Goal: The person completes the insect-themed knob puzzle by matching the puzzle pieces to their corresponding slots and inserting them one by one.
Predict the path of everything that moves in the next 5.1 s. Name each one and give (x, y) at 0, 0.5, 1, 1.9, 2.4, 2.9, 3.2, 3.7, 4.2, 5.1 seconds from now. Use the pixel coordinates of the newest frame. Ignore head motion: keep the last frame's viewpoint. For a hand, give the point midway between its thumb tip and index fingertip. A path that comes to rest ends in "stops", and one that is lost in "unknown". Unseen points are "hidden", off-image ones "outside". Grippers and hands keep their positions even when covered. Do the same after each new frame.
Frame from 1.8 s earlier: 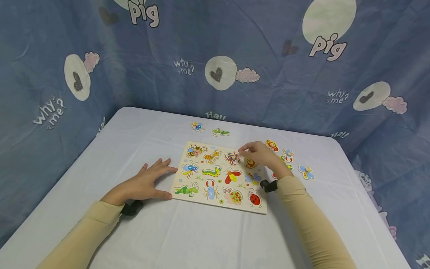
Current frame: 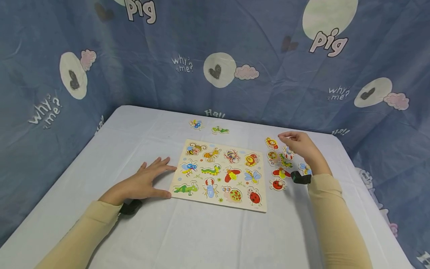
yellow and red beetle puzzle piece: (271, 143) (271, 143) (271, 144) (270, 143) (262, 142) stops
right hand: (272, 137) (270, 138) (267, 143) (266, 146) (260, 145) stops

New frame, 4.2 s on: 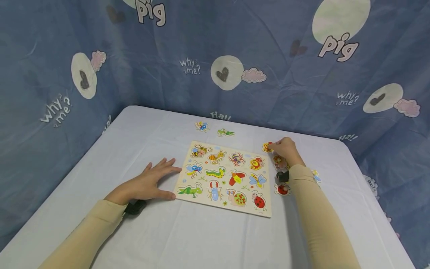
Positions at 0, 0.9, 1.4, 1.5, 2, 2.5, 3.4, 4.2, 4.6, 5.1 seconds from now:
yellow and red beetle puzzle piece: (268, 148) (268, 148) (265, 153) (264, 153) (260, 158) (256, 162) stops
right hand: (265, 149) (264, 148) (261, 153) (260, 154) (256, 159) (253, 162) (251, 165) (251, 164) (253, 162) (242, 152)

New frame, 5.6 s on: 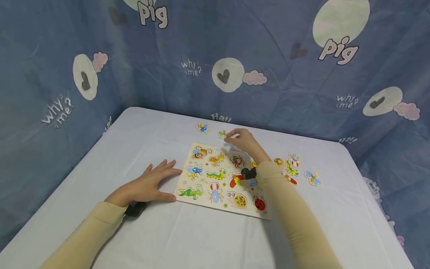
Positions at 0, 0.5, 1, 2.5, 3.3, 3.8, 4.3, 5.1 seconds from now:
blue and yellow fly puzzle piece: (202, 128) (202, 128) (202, 128) (199, 135) (199, 137) (199, 137) (202, 143) (203, 155)
right hand: (220, 139) (203, 131) (195, 128) (197, 137) (195, 138) (196, 137) (198, 143) (200, 154)

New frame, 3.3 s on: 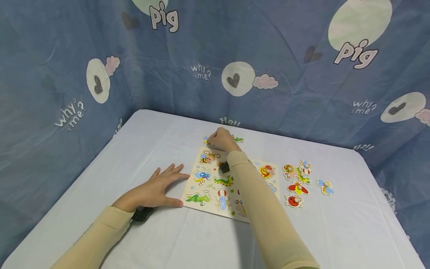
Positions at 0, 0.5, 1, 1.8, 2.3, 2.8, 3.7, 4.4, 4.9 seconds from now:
blue and yellow fly puzzle piece: (208, 140) (207, 141) (210, 147) (211, 159) (208, 170) (202, 175) stops
right hand: (204, 142) (204, 140) (206, 146) (208, 159) (206, 168) (199, 175) (195, 177) (195, 177) (202, 175)

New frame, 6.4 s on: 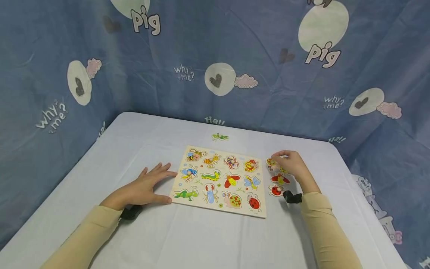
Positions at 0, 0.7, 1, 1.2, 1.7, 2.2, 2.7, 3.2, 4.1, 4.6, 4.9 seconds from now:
green caterpillar puzzle piece: (283, 170) (283, 170) (283, 170) (283, 170) (283, 167) (283, 165) (282, 165) (281, 162) (265, 156) (256, 155) (250, 155)
right hand: (266, 157) (276, 163) (276, 165) (277, 167) (277, 169) (277, 169) (276, 169) (276, 164) (261, 159) (253, 159) (247, 159)

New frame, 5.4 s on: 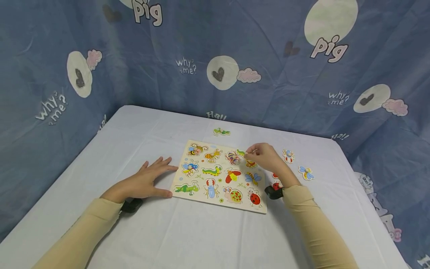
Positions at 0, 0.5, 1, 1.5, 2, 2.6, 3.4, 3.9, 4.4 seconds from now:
green caterpillar puzzle piece: (242, 154) (230, 156) (217, 163) (207, 171) (208, 172) (208, 172) stops
right hand: (239, 156) (227, 158) (214, 164) (206, 170) (206, 173) (206, 173) (231, 164) (258, 164) (272, 171)

